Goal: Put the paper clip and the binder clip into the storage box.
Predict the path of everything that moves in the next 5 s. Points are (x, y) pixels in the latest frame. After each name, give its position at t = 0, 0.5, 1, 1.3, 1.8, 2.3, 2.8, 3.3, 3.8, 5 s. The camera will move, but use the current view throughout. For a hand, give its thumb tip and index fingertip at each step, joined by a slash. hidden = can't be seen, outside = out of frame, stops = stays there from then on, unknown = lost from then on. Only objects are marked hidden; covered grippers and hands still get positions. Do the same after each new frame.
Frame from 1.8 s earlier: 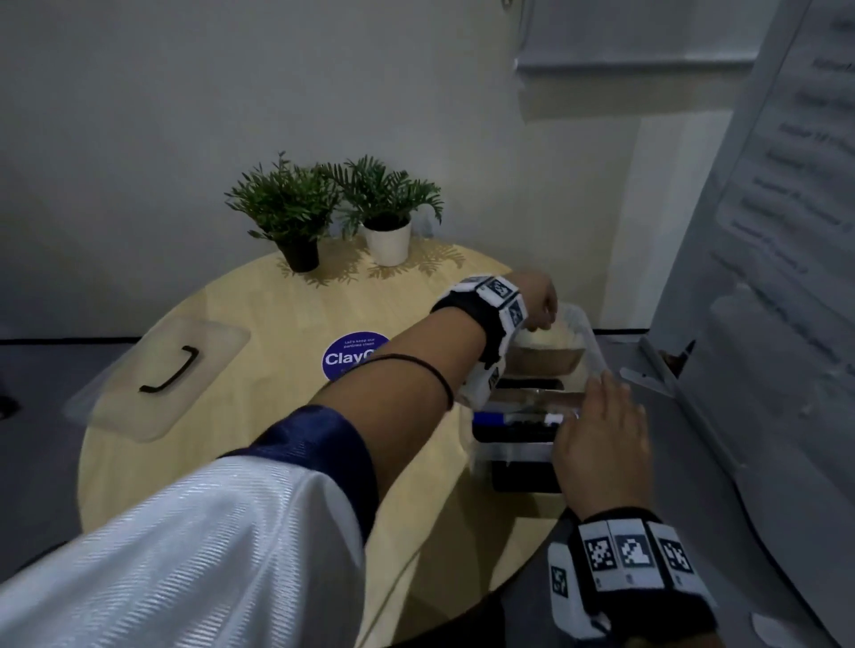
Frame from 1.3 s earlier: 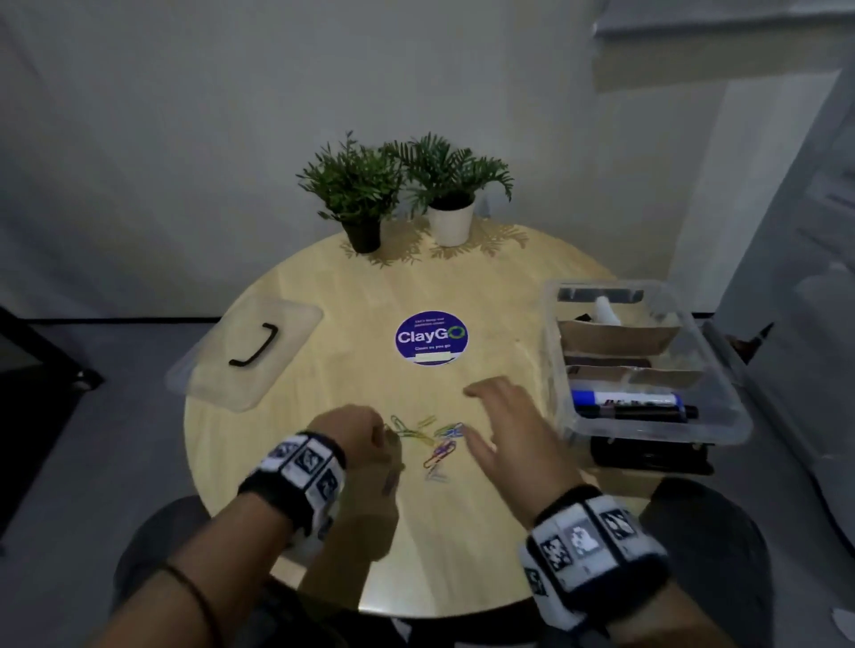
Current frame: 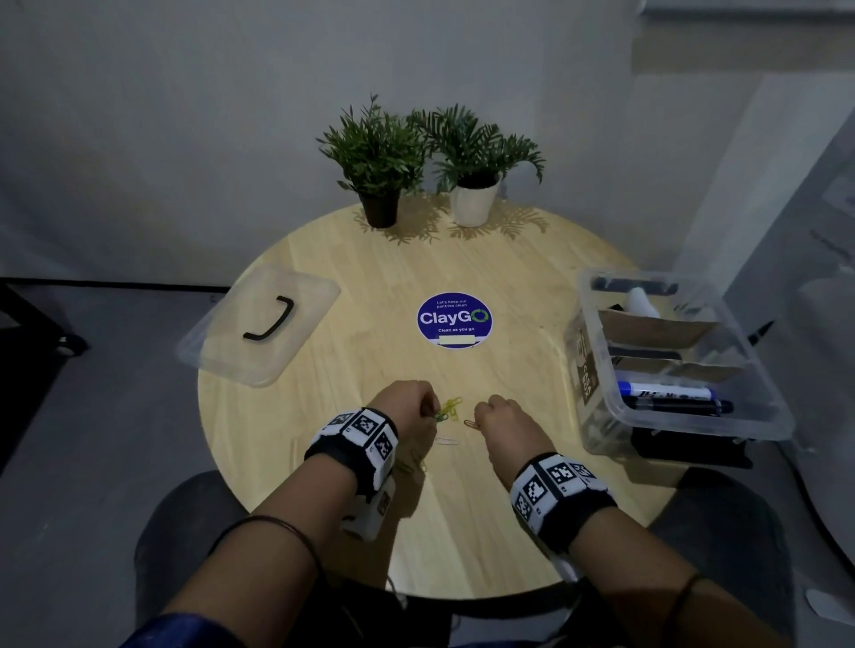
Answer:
bunch of pink and purple paper clips: (472, 424) (660, 279) hidden hidden hidden hidden hidden hidden hidden hidden
bunch of green and yellow paper clips: (444, 412) (450, 416) (497, 363) (700, 271) hidden hidden hidden hidden hidden hidden
white paper clip: (448, 442) (448, 442) (448, 442) (448, 442) (448, 442) (448, 442) (448, 442) (444, 449) (465, 408) hidden
small bunch of yellow paper clips: hidden hidden hidden hidden (415, 465) (415, 465) (419, 465) (418, 466) (417, 462) (449, 455)
left hand: (429, 419)/(436, 411) (436, 407)/(434, 412) (484, 370)/(484, 368) (685, 274)/(680, 269) (662, 277)/(657, 272) (394, 468)/(398, 449) (404, 465)/(409, 459) (410, 460)/(415, 461) (409, 465)/(414, 460) (443, 456)/(449, 455)
right hand: (502, 429)/(482, 415) (662, 282)/(662, 281) (697, 275)/(684, 278) (733, 361)/(708, 352) (712, 384)/(698, 375) (499, 416)/(489, 404) (482, 450)/(482, 454) (449, 446)/(450, 447) (464, 406)/(461, 402) (699, 284)/(678, 282)

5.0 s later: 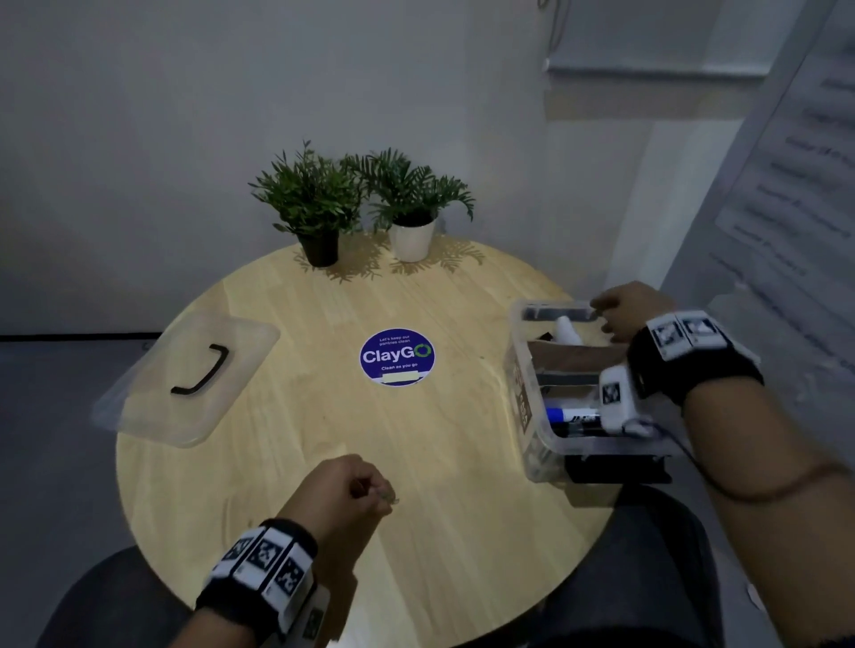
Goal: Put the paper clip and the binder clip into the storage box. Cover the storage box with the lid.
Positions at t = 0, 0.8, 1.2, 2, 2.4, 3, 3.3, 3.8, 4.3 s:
clear plastic storage box: (583, 390) (583, 390) (583, 390) (583, 390) (583, 390) (583, 390) (583, 390) (590, 399) (550, 395)
clear lid with black handle: (188, 377) (188, 377) (188, 377) (188, 377) (189, 371) (549, 362) (591, 369) (585, 375) (554, 370)
left hand: (387, 502)/(392, 500) (604, 322)/(599, 308) (569, 344)/(568, 333) (133, 401)/(81, 390) (128, 386)/(109, 390) (516, 418)/(487, 374) (578, 414)/(523, 369) (573, 415)/(536, 387) (469, 350)/(453, 343)
right hand: (613, 312)/(596, 310) (628, 398)/(630, 374) (631, 398)/(628, 378) (210, 433)/(225, 404) (185, 410)/(233, 381) (594, 343)/(609, 335) (629, 380)/(656, 356) (628, 368)/(639, 343) (573, 393)/(609, 390)

